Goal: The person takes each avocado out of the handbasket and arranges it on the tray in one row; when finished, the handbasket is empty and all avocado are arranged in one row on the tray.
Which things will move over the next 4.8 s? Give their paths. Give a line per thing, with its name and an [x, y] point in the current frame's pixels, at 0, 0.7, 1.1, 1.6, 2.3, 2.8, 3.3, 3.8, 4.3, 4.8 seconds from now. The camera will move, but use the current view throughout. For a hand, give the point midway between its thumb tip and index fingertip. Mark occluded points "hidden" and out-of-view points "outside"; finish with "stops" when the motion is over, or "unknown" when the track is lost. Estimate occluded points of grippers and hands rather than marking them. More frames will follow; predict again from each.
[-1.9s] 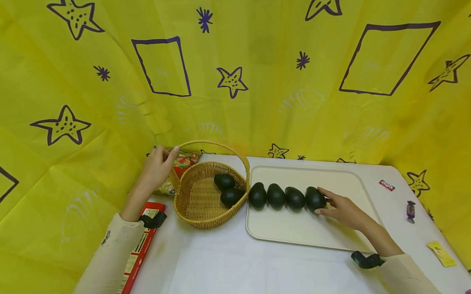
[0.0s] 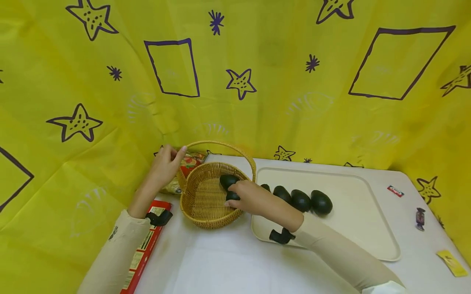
dark green avocado: [233, 198] hidden hidden hidden [229, 202] [228, 199] [221, 183] [237, 188] [309, 183] [349, 197]
right hand: [230, 198] [231, 199] [234, 198] [231, 201] [234, 203] [235, 204] [224, 185] [246, 189] [317, 188] [357, 200]

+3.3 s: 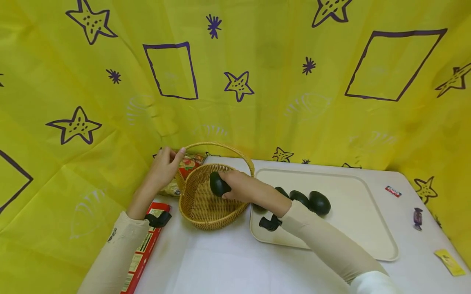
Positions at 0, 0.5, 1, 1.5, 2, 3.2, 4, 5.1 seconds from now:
dark green avocado: [219, 185] [235, 189] [306, 184] [347, 197] [342, 205] stops
right hand: [222, 186] [244, 190] [315, 188] [355, 200] [349, 207] [338, 198] [249, 203] [225, 182]

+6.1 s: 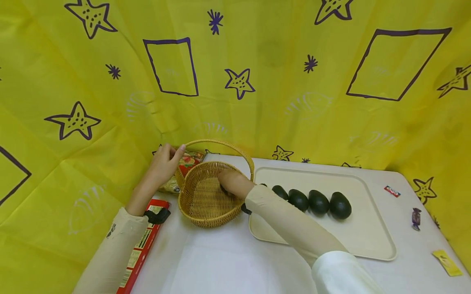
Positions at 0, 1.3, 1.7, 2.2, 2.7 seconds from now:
dark green avocado: [227, 189] [226, 188] [279, 182] [351, 188] hidden
right hand: [234, 189] [231, 188] [287, 184] [358, 191] unknown

